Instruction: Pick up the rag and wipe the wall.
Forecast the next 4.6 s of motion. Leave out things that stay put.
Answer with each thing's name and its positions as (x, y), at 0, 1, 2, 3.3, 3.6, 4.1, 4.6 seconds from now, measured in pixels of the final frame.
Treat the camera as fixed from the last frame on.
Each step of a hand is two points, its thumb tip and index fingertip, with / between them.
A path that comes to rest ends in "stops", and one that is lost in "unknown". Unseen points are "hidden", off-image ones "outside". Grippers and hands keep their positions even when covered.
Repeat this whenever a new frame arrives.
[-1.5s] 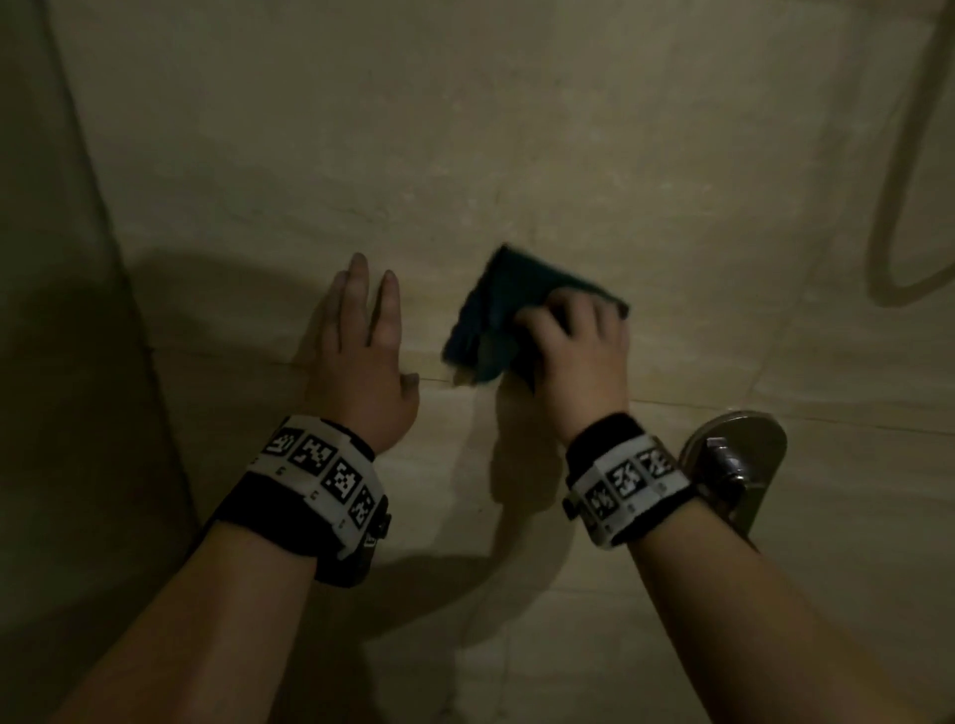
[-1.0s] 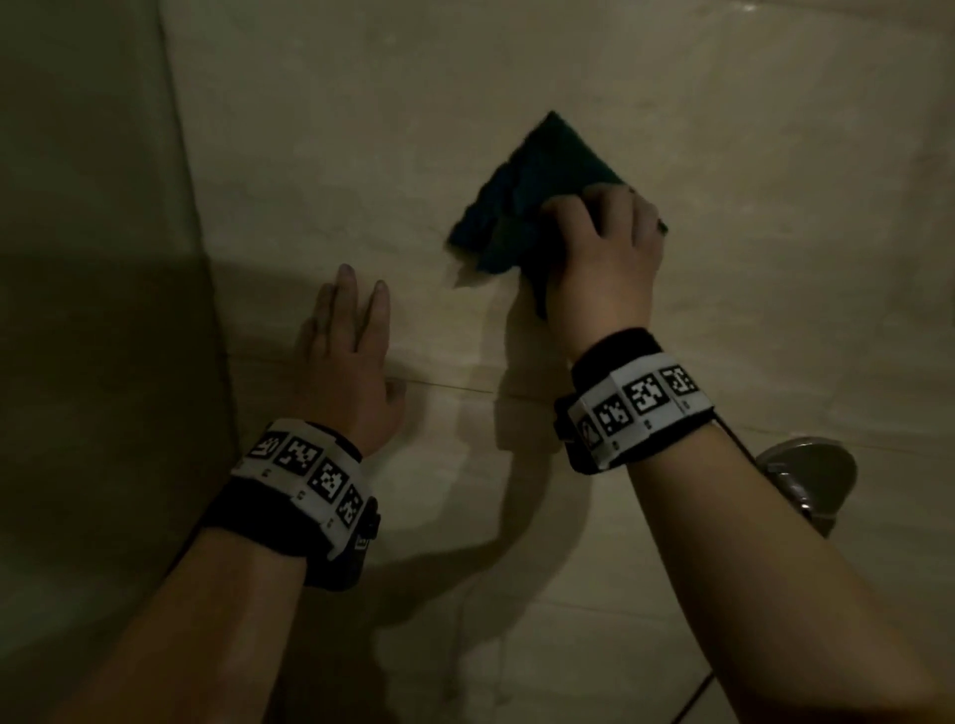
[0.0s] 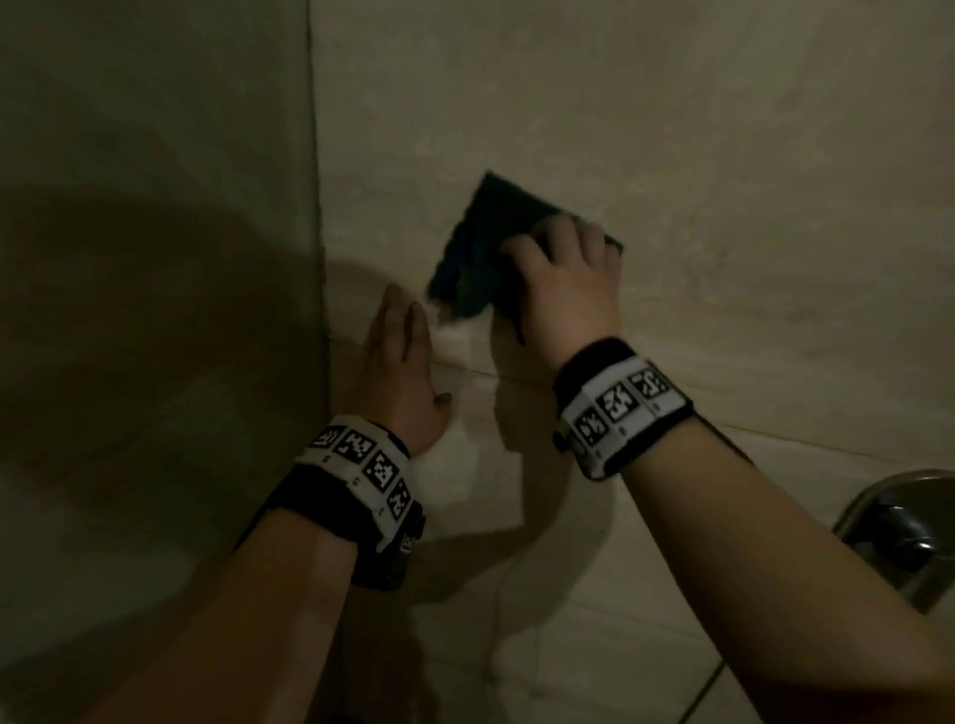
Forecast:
dark teal rag: (500, 246) (454, 231) (526, 109) (762, 155) (873, 46) (940, 110) outside
left hand: (449, 385)/(407, 299) (410, 284)/(358, 183) (481, 179)/(418, 28) (674, 231)/outside (705, 227)/outside (791, 216)/outside (773, 221)/(848, 6)
right hand: (518, 303)/(513, 274) (456, 258)/(444, 212) (541, 164)/(534, 106) (762, 241)/(777, 176) (887, 102)/(897, 13) outside outside

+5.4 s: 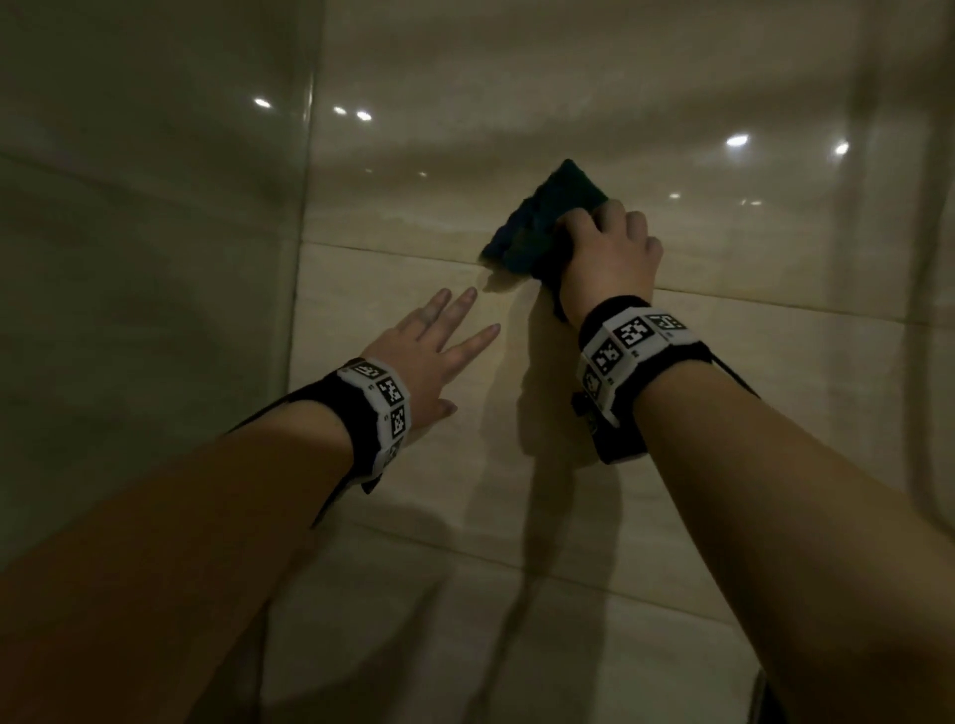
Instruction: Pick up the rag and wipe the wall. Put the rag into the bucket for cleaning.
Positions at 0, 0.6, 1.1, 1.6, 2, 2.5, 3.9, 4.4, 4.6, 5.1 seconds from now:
dark teal rag: (548, 227) (478, 231) (551, 276) (657, 347) (877, 504) outside hidden outside outside outside
left hand: (460, 405)/(496, 320) (424, 390)/(446, 325) (515, 241)/(521, 263) (620, 291)/(622, 293) (850, 389)/(860, 386) outside outside outside outside outside
right hand: (565, 259)/(567, 216) (506, 249)/(503, 219) (569, 298)/(553, 261) (663, 396)/(709, 315) outside outside unknown

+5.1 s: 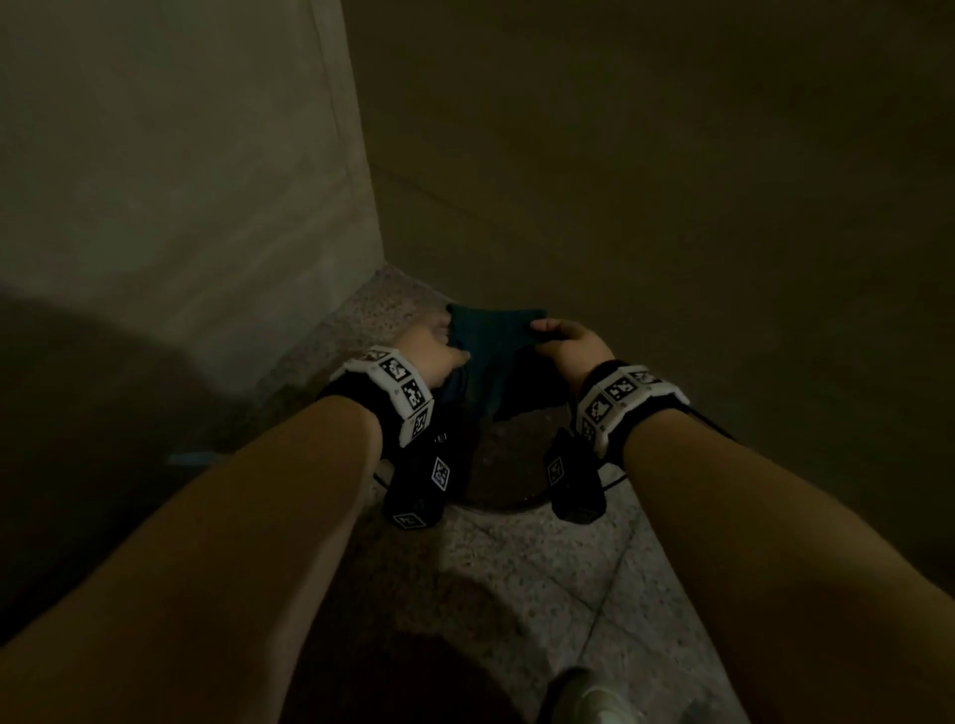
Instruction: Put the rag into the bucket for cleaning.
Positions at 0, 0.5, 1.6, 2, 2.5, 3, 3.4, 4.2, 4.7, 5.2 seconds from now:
dark teal rag: (495, 358) (513, 380) (512, 399) (494, 396) stops
blue spray bottle: (277, 493) (277, 493) (277, 493) (277, 493) (277, 493) (261, 491) (270, 502) (473, 462) (496, 456) (496, 453)
left hand: (466, 352)/(449, 323) (486, 378)/(477, 353) (485, 383)/(483, 365) (448, 356)/(464, 350) (187, 367)/(216, 354) (149, 482)/(165, 456) (121, 456)/(146, 434) (423, 416)/(441, 402) (444, 421)/(457, 404) (426, 403)/(438, 385)
right hand: (536, 351)/(524, 332) (548, 383)/(540, 363) (548, 395)/(539, 379) (503, 374)/(491, 367) (283, 460)/(279, 426) (218, 482)/(232, 445) (243, 492)/(251, 467) (477, 447)/(471, 427) (508, 439)/(499, 423) (495, 420)/(498, 405)

